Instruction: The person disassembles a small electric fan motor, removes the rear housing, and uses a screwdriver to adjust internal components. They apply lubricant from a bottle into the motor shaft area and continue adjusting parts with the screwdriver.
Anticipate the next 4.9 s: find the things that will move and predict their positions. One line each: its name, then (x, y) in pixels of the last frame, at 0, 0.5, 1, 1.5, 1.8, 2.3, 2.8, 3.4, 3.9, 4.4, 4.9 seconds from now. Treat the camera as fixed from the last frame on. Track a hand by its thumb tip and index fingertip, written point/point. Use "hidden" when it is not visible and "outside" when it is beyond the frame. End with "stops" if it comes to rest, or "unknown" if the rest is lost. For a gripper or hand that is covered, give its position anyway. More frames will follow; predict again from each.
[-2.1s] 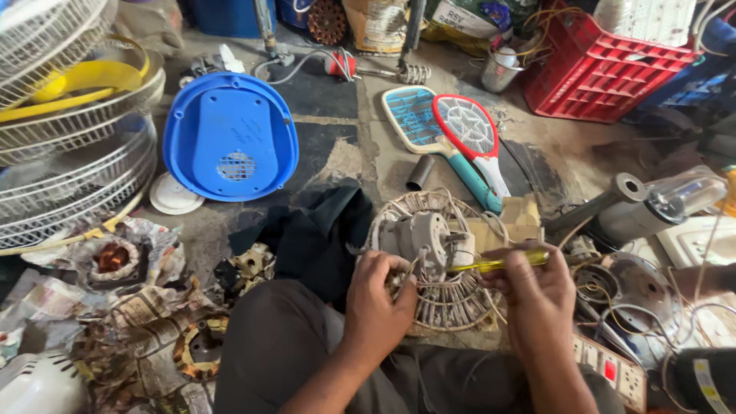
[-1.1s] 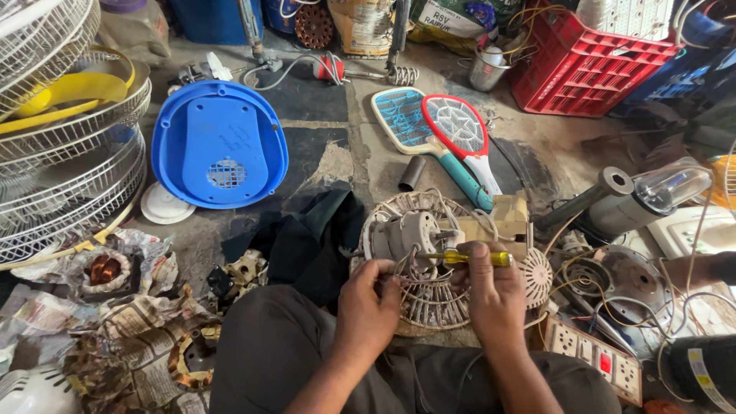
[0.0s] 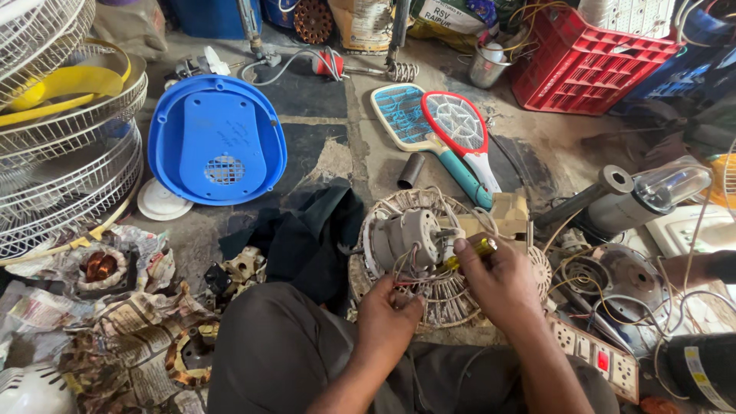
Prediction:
yellow-handled screwdriver: (458, 260) (459, 260) (455, 263) (479, 253) (461, 278) (503, 255) (459, 225) (479, 197) (444, 265) (521, 263) (474, 268)
left hand: (422, 299)/(416, 287) (422, 290)/(419, 289) (429, 301)/(427, 282) (427, 281)/(429, 284) (435, 303)/(427, 290) (379, 232)/(360, 206) (375, 239)/(371, 240) (378, 241)/(372, 243) (379, 239)/(374, 236) (377, 238)/(372, 240) (368, 240)/(363, 240)
right hand: (460, 245)/(464, 260) (466, 239)/(465, 258) (467, 245)/(466, 259) (495, 234)/(483, 248) (468, 285)/(474, 273) (532, 238)/(508, 252) (468, 195)/(463, 217) (459, 197)/(466, 212) (436, 271)/(436, 255) (555, 231)/(526, 241) (498, 257)/(473, 263)

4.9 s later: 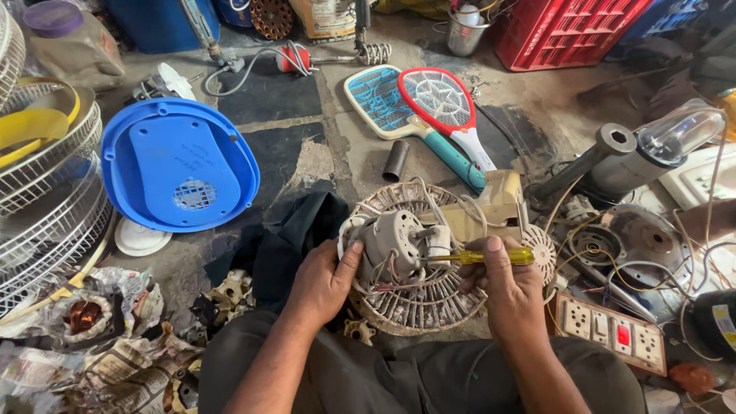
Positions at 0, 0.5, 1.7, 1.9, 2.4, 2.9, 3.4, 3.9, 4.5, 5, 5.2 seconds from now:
yellow-handled screwdriver: (474, 256) (491, 262) (447, 242) (449, 247) (445, 242) (446, 231) (462, 227) (459, 238) (438, 233) (450, 225) (482, 210)
left hand: (358, 244)/(356, 242) (357, 244)/(353, 249) (351, 246)/(350, 249) (352, 246)/(348, 253) (353, 246)/(348, 255) (353, 247)/(348, 256) (354, 247)/(348, 253) (354, 244)/(350, 251) (352, 268)/(354, 250) (357, 268)/(358, 247) (357, 256)/(354, 249)
right hand: (497, 242)/(472, 250) (518, 248)/(487, 252) (465, 235)/(447, 237) (465, 236)/(448, 238) (459, 228)/(446, 237) (460, 213)/(443, 230) (483, 208)/(466, 219) (464, 239)/(462, 238) (424, 247)/(425, 221) (430, 234)/(435, 223) (452, 218)/(454, 204)

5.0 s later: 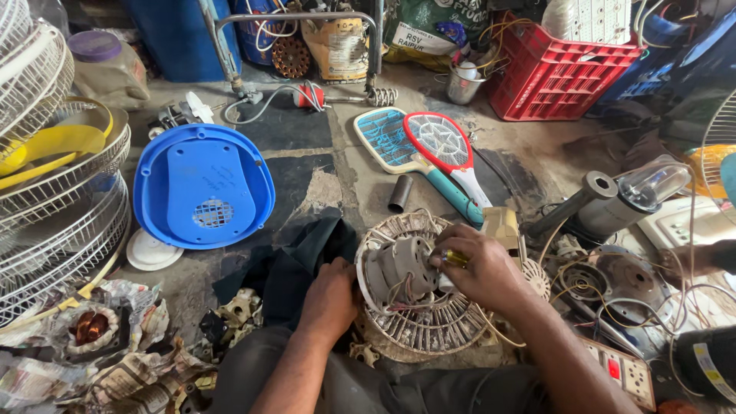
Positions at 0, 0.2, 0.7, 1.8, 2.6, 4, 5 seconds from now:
yellow-handled screwdriver: (451, 255) (482, 243) (449, 254) (458, 239) (476, 249) (516, 221) (449, 254)
fan motor with beige mounting base: (401, 268) (403, 268) (407, 268) (416, 271) (418, 267) (417, 267) (406, 269)
left hand: (357, 294)/(360, 274) (358, 283)/(356, 276) (360, 284)/(359, 275) (364, 285)/(368, 274) (356, 288)/(363, 273) (369, 283)/(366, 268) (362, 282)/(358, 270)
right hand: (432, 263)/(437, 254) (453, 249)/(455, 236) (435, 259)/(440, 250) (447, 245)/(458, 242) (458, 248)/(465, 251) (492, 218)/(496, 235) (447, 272)/(436, 246)

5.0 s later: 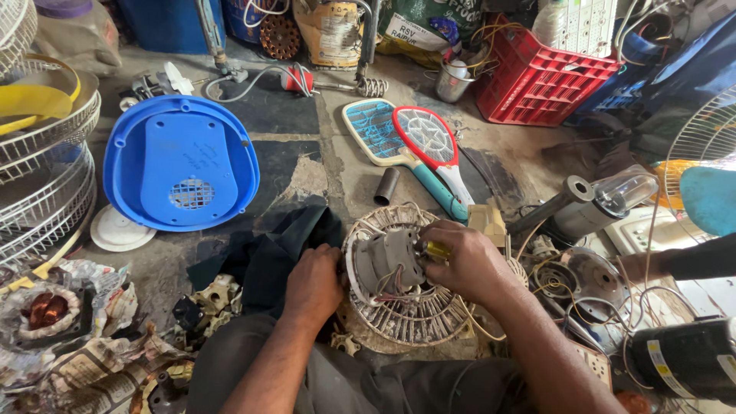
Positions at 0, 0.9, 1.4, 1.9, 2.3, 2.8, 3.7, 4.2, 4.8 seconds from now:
yellow-handled screwdriver: (432, 248) (473, 302) (443, 271) (435, 280) (449, 277) (471, 323) hidden hidden hidden
fan motor with beige mounting base: (388, 262) (369, 257) (360, 255) (359, 255) (360, 254) (364, 252) (356, 255) (331, 246) (372, 248)
left hand: (342, 274)/(340, 261) (322, 276)/(325, 268) (316, 270)/(319, 264) (316, 270)/(319, 265) (319, 267)/(315, 263) (317, 273)/(322, 263) (305, 268)/(303, 263) (292, 266)/(296, 250) (343, 263)/(340, 252)
right hand: (429, 267)/(421, 241) (479, 299)/(468, 289) (426, 268)/(422, 264) (423, 264)/(424, 262) (436, 259)/(433, 274) (487, 292)/(468, 301) (416, 329)/(415, 335) (345, 372)/(344, 359) (380, 349)/(384, 347)

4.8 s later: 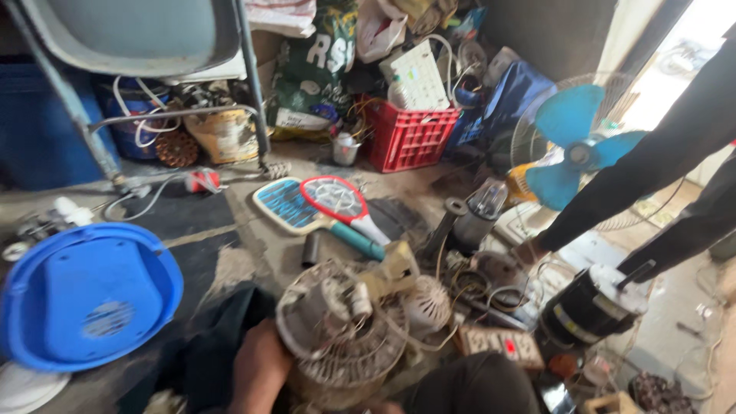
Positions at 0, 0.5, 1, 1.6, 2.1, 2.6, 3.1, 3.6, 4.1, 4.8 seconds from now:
yellow-handled screwdriver: hidden (418, 368) (427, 374) (409, 357) (407, 367) (417, 407) (350, 324) (457, 289) (392, 339) (366, 342)
fan motor with beige mounting base: (315, 313) (339, 302) (326, 314) (354, 343) (349, 356) (293, 389) (311, 385) (328, 374) (324, 376) (319, 381)
left hand: (291, 339)/(285, 329) (295, 337)/(289, 324) (281, 349)/(273, 339) (288, 360)/(284, 341) (289, 346)/(295, 337) (225, 341)/(248, 361) (240, 333)/(260, 356) (258, 327)/(281, 351) (252, 329)/(275, 354) (245, 333)/(269, 356)
right hand: outside/(357, 411) (423, 335)/(402, 344) (421, 337)/(411, 337) (390, 349)/(391, 324) (386, 364)/(387, 344) (403, 371)/(389, 370) (341, 336)/(345, 314) (436, 291)/(451, 295) (402, 319)/(389, 332) (372, 334)/(364, 337)

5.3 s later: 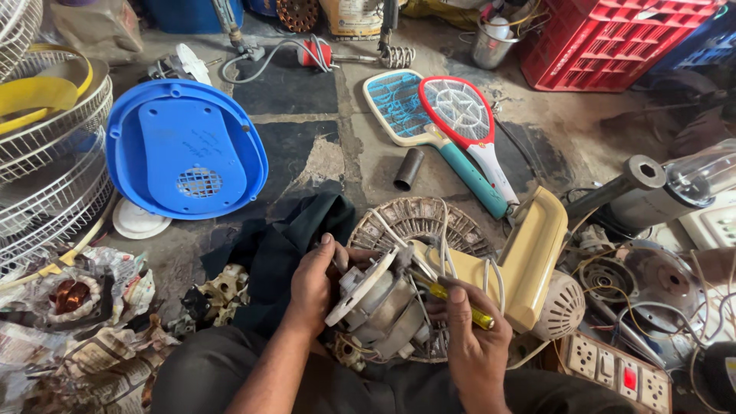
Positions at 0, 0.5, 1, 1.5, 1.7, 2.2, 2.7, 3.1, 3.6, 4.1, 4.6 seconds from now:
yellow-handled screwdriver: (444, 294) (511, 270) (482, 263) (457, 258) (547, 202) (516, 244) (454, 298) (443, 281) (477, 273) (457, 285) (433, 288)
left hand: (325, 234)/(341, 266) (333, 233)/(349, 263) (342, 231)/(356, 266) (344, 230)/(357, 265) (342, 232)/(357, 266) (335, 234)/(348, 266) (324, 235)/(339, 265) (323, 234)/(339, 266) (325, 236)/(342, 268) (323, 237)/(340, 269) (318, 239)/(335, 270)
right hand: (459, 290)/(444, 281) (484, 251)/(479, 247) (436, 280)/(402, 255) (456, 265)/(440, 238) (534, 204)/(541, 155) (489, 228)/(494, 219) (432, 289)/(440, 282) (429, 272)/(433, 268) (464, 270)/(462, 265) (438, 278)/(439, 274) (420, 281)/(422, 275)

